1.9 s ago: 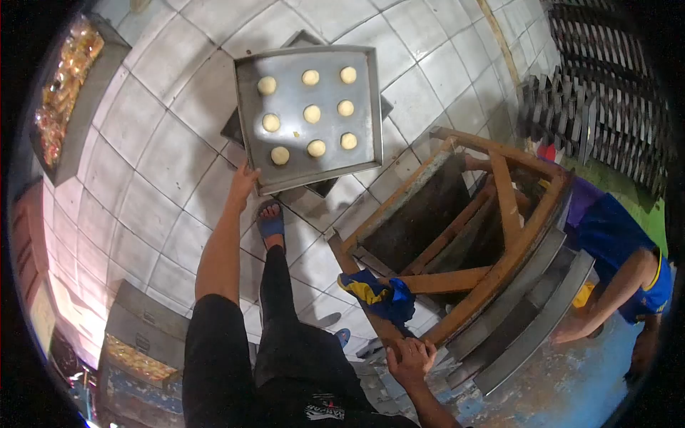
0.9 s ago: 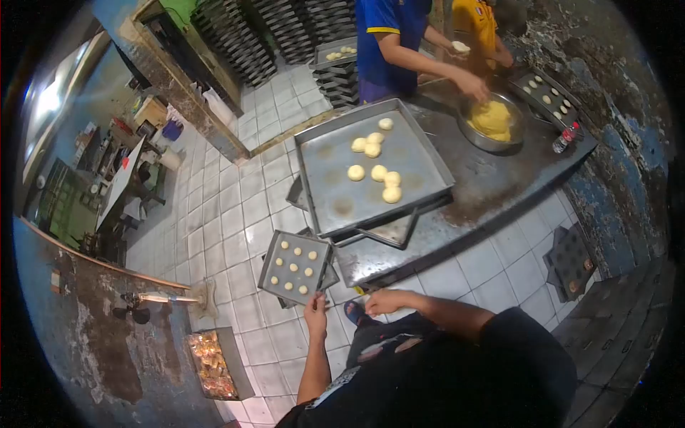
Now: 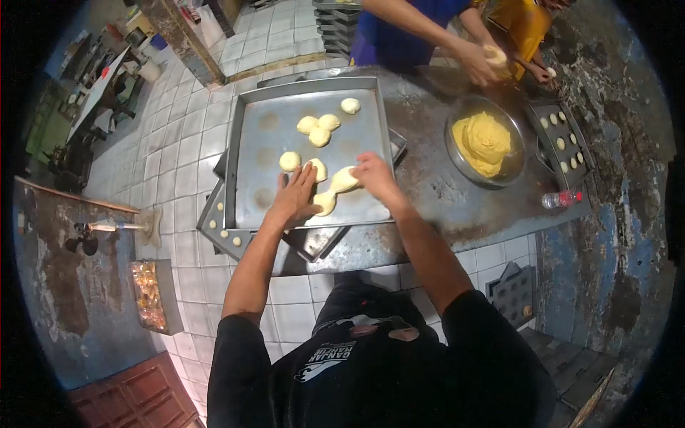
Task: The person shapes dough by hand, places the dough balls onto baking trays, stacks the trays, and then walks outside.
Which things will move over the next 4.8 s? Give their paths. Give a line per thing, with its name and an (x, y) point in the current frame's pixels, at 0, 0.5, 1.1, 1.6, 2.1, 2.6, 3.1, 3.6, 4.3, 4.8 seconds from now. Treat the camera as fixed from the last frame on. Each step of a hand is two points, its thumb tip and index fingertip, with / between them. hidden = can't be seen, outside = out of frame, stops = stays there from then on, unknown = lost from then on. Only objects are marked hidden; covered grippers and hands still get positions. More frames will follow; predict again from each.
pale dough ball: (344, 180) (484, 230) (483, 212) (482, 155) (507, 161) (529, 201) (518, 222) (518, 238) (445, 231) (385, 224)
left hand: (319, 208)/(316, 166) (487, 211)/(489, 219) (498, 213)/(494, 204) (496, 159)/(488, 146) (522, 171)/(513, 153) (543, 195)/(540, 197) (543, 223)/(530, 209) (536, 243)/(531, 228) (542, 229)/(549, 212) (379, 225)/(354, 217)
right hand: (351, 171)/(358, 161) (489, 232)/(488, 220) (501, 201)/(496, 197) (509, 135)/(505, 132) (521, 158)/(517, 146) (548, 197)/(550, 177) (551, 210)/(551, 180) (538, 236)/(540, 230) (545, 251)/(545, 245) (385, 207)/(375, 220)

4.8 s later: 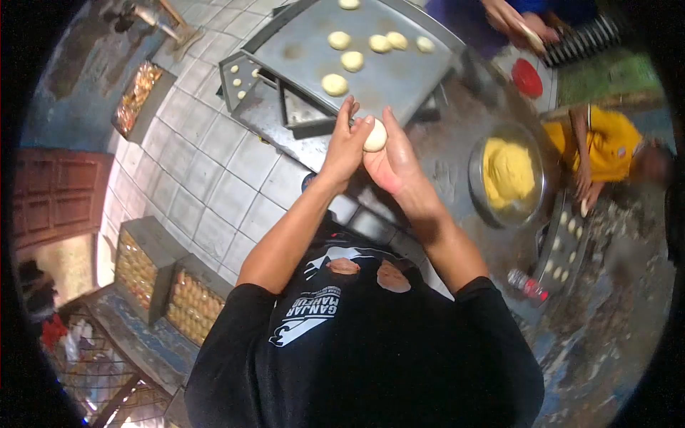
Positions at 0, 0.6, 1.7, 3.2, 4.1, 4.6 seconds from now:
pale dough ball: (374, 136) hidden (294, 48) stops
pale dough ball: (339, 41) (339, 41) (446, 190) (494, 182) (457, 228) (403, 201)
left hand: (369, 115)/(353, 102) (186, 127)/(184, 125) (475, 196)/(470, 211) (517, 203)/(524, 183) (493, 274)/(486, 268) (445, 226)/(442, 216)
right hand: (388, 110)/(369, 114) (268, 50)/(272, 35) (467, 220)/(469, 207) (533, 203)/(539, 192) (498, 275)/(512, 255) (453, 246)/(475, 227)

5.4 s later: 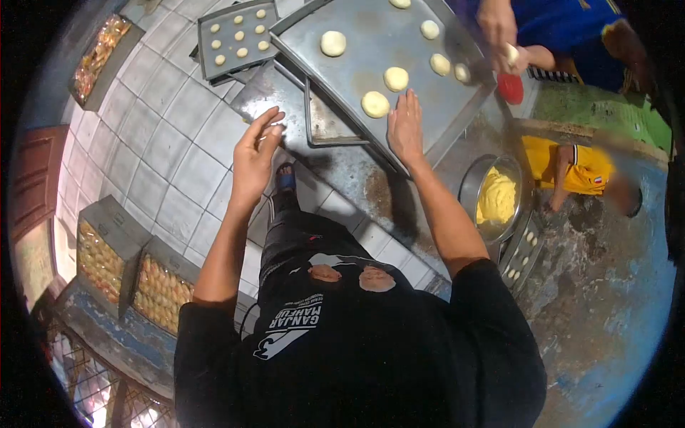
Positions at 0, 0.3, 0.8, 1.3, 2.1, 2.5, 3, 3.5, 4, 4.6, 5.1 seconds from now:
pale dough ball: (409, 152) (405, 121) stops
pale dough ball: (376, 104) (376, 104) (412, 194) (452, 255) (487, 202) (488, 215) (480, 248) (459, 255) (432, 219) (398, 143) (365, 82)
left hand: (278, 127)/(279, 111) (289, 130)/(297, 114) (421, 199)/(429, 202) (478, 274)/(468, 269) (504, 222)/(511, 210) (500, 230)/(506, 219) (504, 269)/(497, 269) (485, 286)/(487, 268) (465, 241)/(465, 220) (282, 116)/(278, 96) (334, 107)/(339, 90)
right hand: (389, 111)/(403, 93) (414, 89)/(407, 90) (440, 237)/(452, 219) (475, 286)/(476, 278) (516, 218)/(516, 215) (507, 234)/(515, 227) (507, 278)/(516, 273) (496, 291)/(508, 275) (443, 255)/(461, 239) (350, 80)/(355, 61) (393, 81)/(398, 71)

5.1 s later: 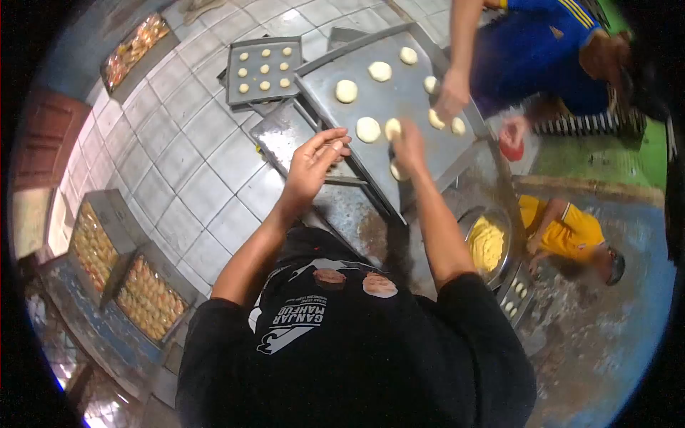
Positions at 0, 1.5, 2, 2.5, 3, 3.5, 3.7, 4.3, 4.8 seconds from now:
pale dough ball: (393, 129) (469, 259) (470, 272) (450, 304) (433, 315) (430, 282) (417, 243) (427, 188) (433, 148)
left hand: (338, 146)/(345, 133) (479, 276)/(489, 258) (479, 286)/(485, 270) (469, 324)/(466, 317) (452, 350)/(466, 316) (455, 313)/(457, 290) (450, 258)/(449, 239) (348, 136)/(350, 126) (380, 172)/(382, 161)
right hand: (394, 131)/(399, 122) (491, 269)/(494, 267) (490, 287)/(497, 280) (472, 329)/(483, 322) (461, 338)/(473, 321) (441, 311)/(444, 297) (450, 253)/(439, 246) (420, 133)/(435, 127) (487, 228)/(488, 222)

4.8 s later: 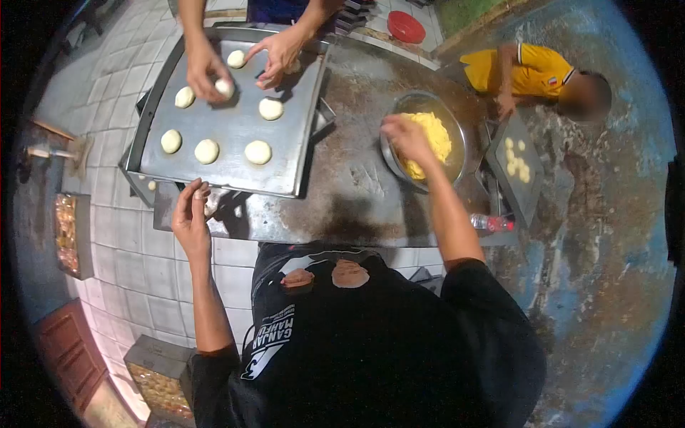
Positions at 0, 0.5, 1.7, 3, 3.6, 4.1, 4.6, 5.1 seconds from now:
metal baking tray with brown stains: (230, 109) (230, 109) (228, 107) (124, 164) (144, 156) stops
pale dough ball: (171, 140) (171, 140) (167, 142) (97, 179) (117, 172) (97, 176) hidden hidden
pale dough ball: (258, 152) (258, 152) (259, 150) (125, 177) (146, 170) (121, 172) hidden hidden
pale dough ball: (207, 151) (207, 151) (206, 149) (111, 182) (132, 174) (108, 177) hidden hidden
pale dough ball: (271, 108) (271, 108) (267, 107) (126, 156) (146, 150) (122, 153) hidden hidden
left hand: (199, 193)/(200, 180) (302, 222)/(299, 213) (226, 166)/(223, 164) (115, 190)/(113, 192) (136, 190)/(138, 193) (113, 193)/(116, 192) (204, 285)/(206, 284) (241, 285)/(252, 267)
right hand: (386, 127)/(386, 120) (457, 144)/(460, 138) (235, 206)/(237, 187) (136, 200)/(138, 192) (140, 199)/(143, 194) (137, 211)/(140, 207) (305, 331)/(307, 331) (299, 291)/(298, 285)

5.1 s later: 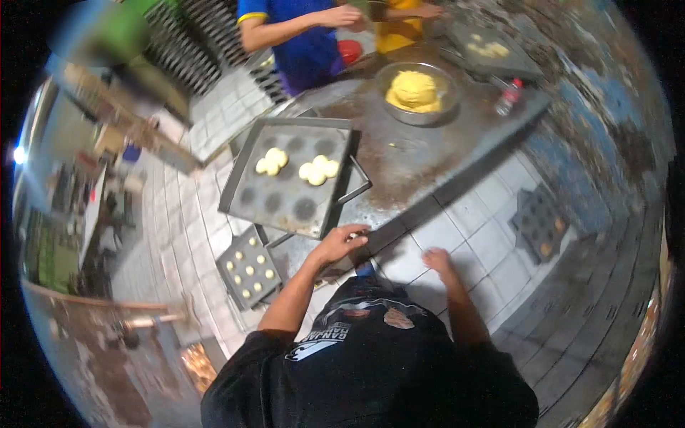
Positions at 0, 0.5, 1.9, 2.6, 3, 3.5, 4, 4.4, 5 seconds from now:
pale dough ball: (331, 168) (330, 167) (416, 135) (418, 98) (411, 112) (420, 106) (438, 106) (442, 118) (420, 135)
left hand: (366, 242)/(367, 228) (324, 177)/(320, 164) (423, 125)/(419, 118) (423, 90)/(412, 89) (426, 105)/(413, 97) (436, 100)/(423, 93) (454, 91)/(449, 93) (462, 101)/(449, 99) (421, 110)/(415, 110)
right hand: (427, 255)/(424, 253) (314, 156)/(317, 152) (424, 88)/(420, 85) (428, 89)/(422, 81) (430, 70)/(427, 63) (435, 81)/(429, 73) (456, 93)/(448, 81) (454, 105)/(441, 96) (434, 103)/(427, 87)

